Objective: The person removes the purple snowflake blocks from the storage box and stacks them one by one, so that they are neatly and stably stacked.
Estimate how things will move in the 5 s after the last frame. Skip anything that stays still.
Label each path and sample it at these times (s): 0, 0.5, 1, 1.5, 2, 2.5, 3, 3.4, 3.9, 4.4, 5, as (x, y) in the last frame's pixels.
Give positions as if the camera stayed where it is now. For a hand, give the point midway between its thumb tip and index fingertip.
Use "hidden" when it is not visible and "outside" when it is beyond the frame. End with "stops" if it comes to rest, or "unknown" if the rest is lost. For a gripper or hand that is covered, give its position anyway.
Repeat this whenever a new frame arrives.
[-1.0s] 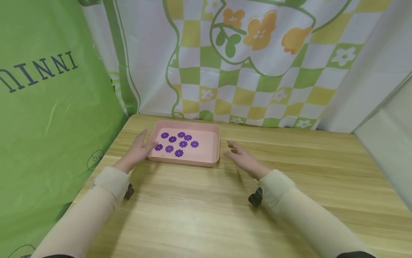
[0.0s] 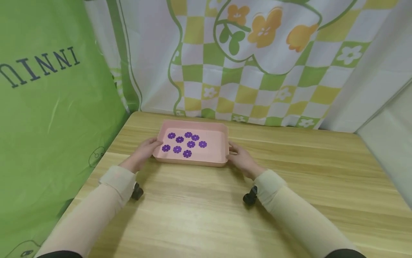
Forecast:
pink plastic tray: (192, 143) (208, 148) (220, 152) (232, 154) (243, 157) (247, 158) stops
purple snowflake block: (166, 148) (166, 148) (166, 148) (166, 148) (166, 148) (166, 148) (166, 148) (166, 148) (166, 148) (166, 148) (219, 162)
left hand: (163, 140) (179, 145) (190, 149) (200, 152) (211, 154) (213, 155) (207, 155) (206, 154) (219, 146) (225, 153) (219, 161)
right hand: (230, 148) (247, 154) (260, 159) (271, 163) (283, 165) (286, 162) (280, 163) stops

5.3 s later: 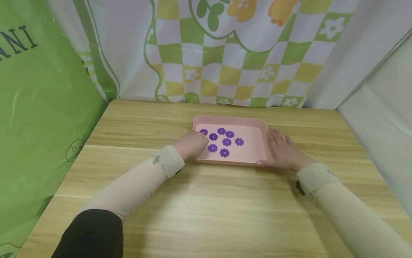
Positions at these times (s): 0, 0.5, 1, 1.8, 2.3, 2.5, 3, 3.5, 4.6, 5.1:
purple snowflake block: hidden hidden hidden hidden (198, 158) (197, 159) (202, 156) (200, 142) (177, 141) (177, 144)
left hand: (203, 148) (204, 147) (205, 146) (205, 150) (203, 154) (202, 154) (205, 153) (201, 138) (176, 139) (176, 143)

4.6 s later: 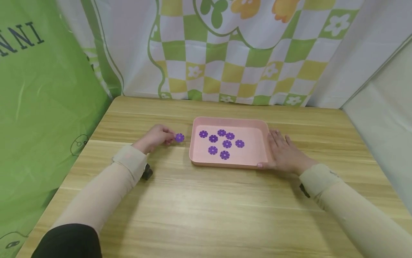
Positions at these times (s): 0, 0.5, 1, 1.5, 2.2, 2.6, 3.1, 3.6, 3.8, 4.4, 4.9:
purple snowflake block: (180, 138) (179, 141) (176, 142) (166, 142) stops
left hand: (179, 136) (178, 139) (176, 141) (167, 141) (166, 141) (165, 141) (173, 135) (195, 129) (202, 130) (215, 143) (216, 150)

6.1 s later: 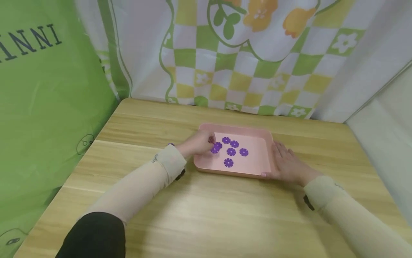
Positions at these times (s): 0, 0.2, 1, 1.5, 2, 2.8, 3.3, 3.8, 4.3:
purple snowflake block: (215, 149) (210, 142) (191, 133) (176, 135) (167, 141) (167, 144) stops
left hand: (215, 145) (211, 139) (191, 130) (175, 133) (168, 138) (168, 141) stops

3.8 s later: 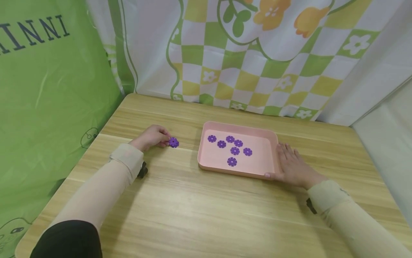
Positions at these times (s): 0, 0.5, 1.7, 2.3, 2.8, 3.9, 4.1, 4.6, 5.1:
left hand: (174, 139) (174, 139) (175, 140) (174, 140) (175, 140) (203, 125) (209, 126) (221, 135) (221, 135)

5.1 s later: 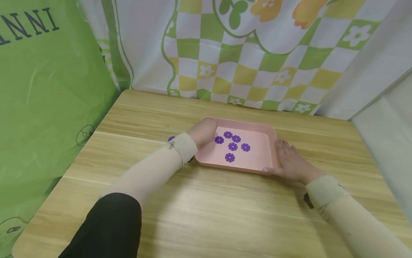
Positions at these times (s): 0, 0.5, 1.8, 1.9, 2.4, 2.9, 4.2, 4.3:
purple snowflake block: hidden hidden (208, 125) (207, 124) (197, 121) (184, 125) (171, 138) (171, 139)
left hand: (218, 131) (218, 134) (209, 122) (208, 121) (198, 119) (185, 123) (171, 136) (172, 137)

